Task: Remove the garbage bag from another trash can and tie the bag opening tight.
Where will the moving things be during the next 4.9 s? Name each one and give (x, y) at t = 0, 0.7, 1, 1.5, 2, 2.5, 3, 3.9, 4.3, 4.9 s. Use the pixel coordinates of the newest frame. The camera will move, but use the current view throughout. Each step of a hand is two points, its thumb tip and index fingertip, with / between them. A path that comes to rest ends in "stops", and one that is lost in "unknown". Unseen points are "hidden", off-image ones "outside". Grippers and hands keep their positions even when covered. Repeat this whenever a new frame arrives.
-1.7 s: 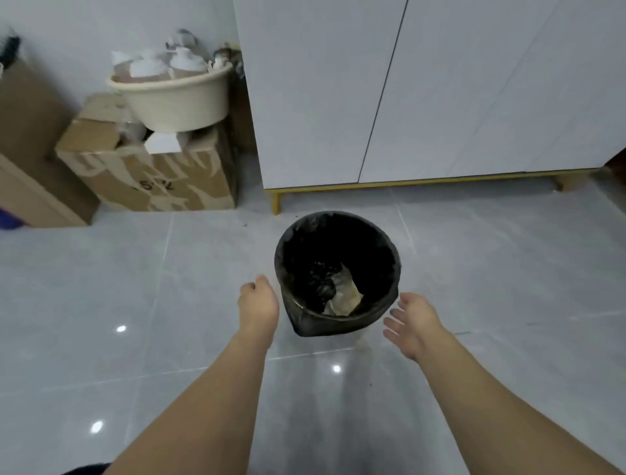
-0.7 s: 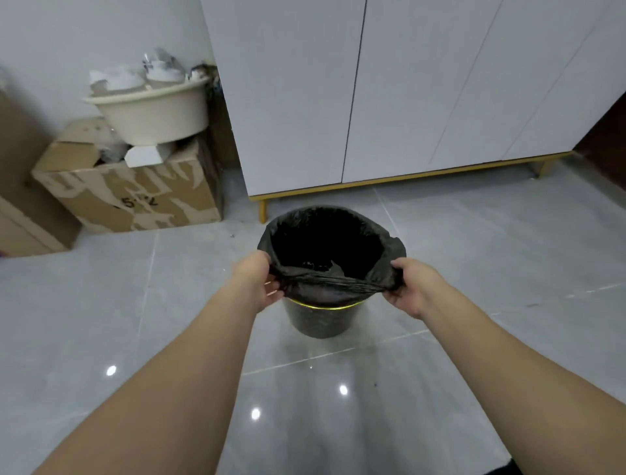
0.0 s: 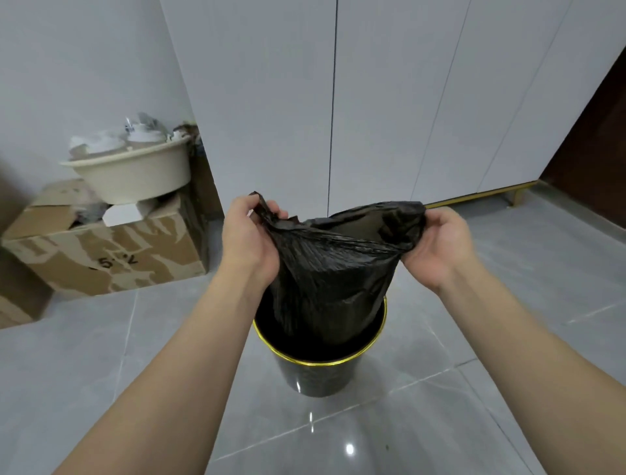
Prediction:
black plastic garbage bag: (328, 274) (515, 236) (519, 307) (439, 364) (489, 392) (520, 391) (520, 392) (476, 367) (472, 396) (450, 397)
left hand: (261, 198)/(271, 206) (525, 55)/(524, 63) (479, 211)/(482, 214) (452, 327)/(427, 289) (547, 367)/(472, 324) (520, 392)/(492, 379) (425, 302)/(427, 301) (452, 333)/(452, 339) (465, 386)/(455, 376) (384, 391)/(383, 401)
right hand: (417, 213)/(398, 205) outside (602, 201)/(588, 207) (531, 254)/(509, 253) (575, 269)/(548, 245) (548, 251)/(530, 238) (597, 248)/(569, 233) (563, 277)/(548, 240) (504, 319)/(490, 315) (505, 385)/(550, 387)

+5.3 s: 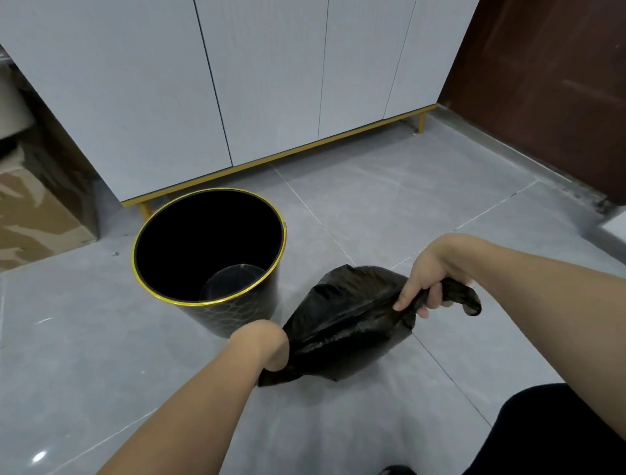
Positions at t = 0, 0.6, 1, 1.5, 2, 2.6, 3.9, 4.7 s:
black plastic garbage bag: (344, 321) (358, 269) (355, 259) (382, 273) (363, 278) (392, 275) (361, 283) (366, 288)
left hand: (264, 358)/(259, 374) (288, 322)/(295, 311) (316, 280)/(319, 279) (342, 290)/(338, 288) (312, 281)/(306, 287) (331, 294)/(335, 285) (304, 293)/(346, 286) (323, 270)/(317, 271)
right hand: (398, 312)/(428, 316) (389, 201)/(378, 207) (396, 197)/(389, 189) (381, 229)/(363, 222) (388, 234)/(379, 237) (446, 208)/(430, 202) (382, 252)/(386, 202) (374, 266)/(367, 264)

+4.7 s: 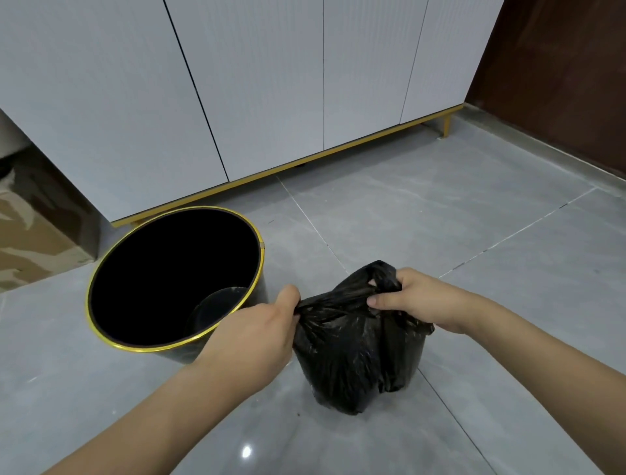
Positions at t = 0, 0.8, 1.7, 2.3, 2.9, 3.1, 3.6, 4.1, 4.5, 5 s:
black plastic garbage bag: (354, 338) (369, 332) (387, 311) (391, 344) (402, 350) (413, 348) (413, 358) (417, 357) (413, 367) (406, 366)
left hand: (297, 314)/(289, 315) (315, 279)/(318, 286) (347, 270)/(363, 270) (351, 282)/(363, 285) (382, 290)/(366, 276) (412, 324)/(379, 287) (399, 300)/(412, 288) (417, 309)/(410, 313) (405, 331)/(403, 329) (396, 309)/(393, 310)
right hand: (368, 306)/(360, 303) (374, 314)/(358, 304) (425, 293)/(420, 279) (427, 313)/(418, 307) (430, 311)/(412, 291) (424, 301)/(412, 293) (431, 312)/(426, 321) (430, 302)/(427, 311) (435, 325)/(446, 325) (426, 314)/(417, 308)

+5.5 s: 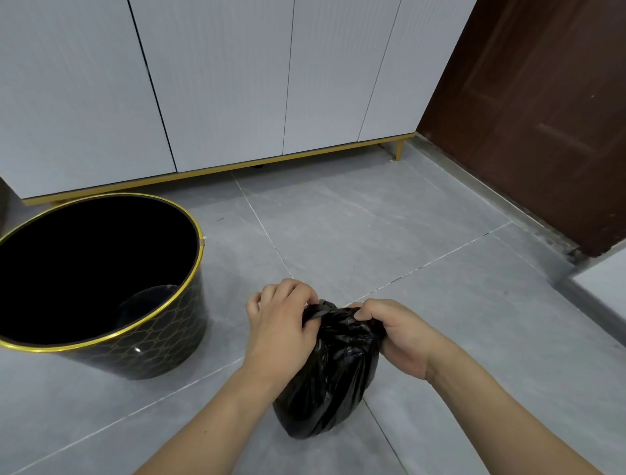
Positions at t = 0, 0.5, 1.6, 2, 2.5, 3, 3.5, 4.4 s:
black plastic garbage bag: (331, 370) (333, 366) (323, 358) (328, 390) (325, 375) (313, 379) (307, 349) (315, 375)
left hand: (317, 311)/(318, 306) (324, 323)/(306, 309) (266, 310)/(281, 310) (294, 352)/(269, 376) (305, 379)/(300, 373) (283, 325)/(284, 329) (276, 314)/(284, 322) (315, 351)/(307, 312)
right hand: (354, 320)/(335, 327) (366, 314)/(358, 326) (367, 314)/(385, 328) (373, 338)/(390, 338) (351, 319)/(338, 326) (286, 380)/(314, 381) (321, 344)/(316, 332) (327, 342)/(322, 336)

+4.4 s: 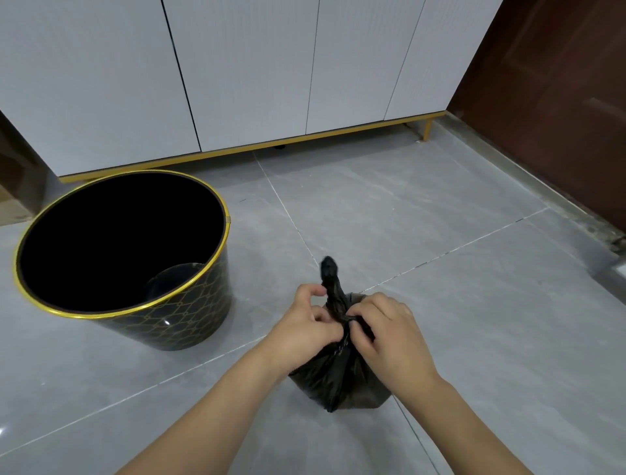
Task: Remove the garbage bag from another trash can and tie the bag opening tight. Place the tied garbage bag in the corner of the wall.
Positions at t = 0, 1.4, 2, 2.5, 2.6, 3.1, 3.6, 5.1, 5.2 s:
black plastic garbage bag: (340, 355) (350, 367) (335, 349) (331, 346) (331, 346) (322, 346) (320, 346) hidden hidden
left hand: (341, 331)/(333, 292) (347, 340)/(348, 325) (313, 309)/(320, 303) (314, 308)/(314, 309) (308, 313)/(310, 309) (322, 307)/(317, 311) (308, 342)/(305, 333) unknown
right hand: (353, 322)/(347, 316) (365, 332)/(356, 334) (358, 323)/(348, 315) (353, 309)/(344, 307) (352, 309)/(343, 306) (342, 306)/(334, 305) (353, 302)/(339, 302) outside unknown

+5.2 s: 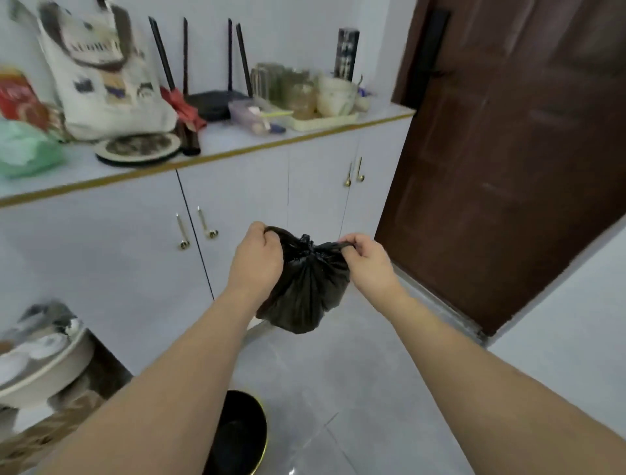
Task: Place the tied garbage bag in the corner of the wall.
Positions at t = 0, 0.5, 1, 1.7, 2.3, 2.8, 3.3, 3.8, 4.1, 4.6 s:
black plastic garbage bag: (305, 284) outside (513, 34) outside outside (613, 408) (561, 443) (563, 443) (572, 441) (567, 443)
left hand: (266, 228)/(274, 237) outside outside outside outside (577, 376)/(586, 382) (540, 407)/(549, 412) (556, 406)/(562, 415) (561, 406)/(564, 412) (556, 417)/(545, 408)
right hand: (346, 247)/(335, 246) outside outside outside outside outside (594, 453)/(590, 451) (605, 453)/(601, 448) (608, 450)/(604, 446) (601, 453)/(602, 446)

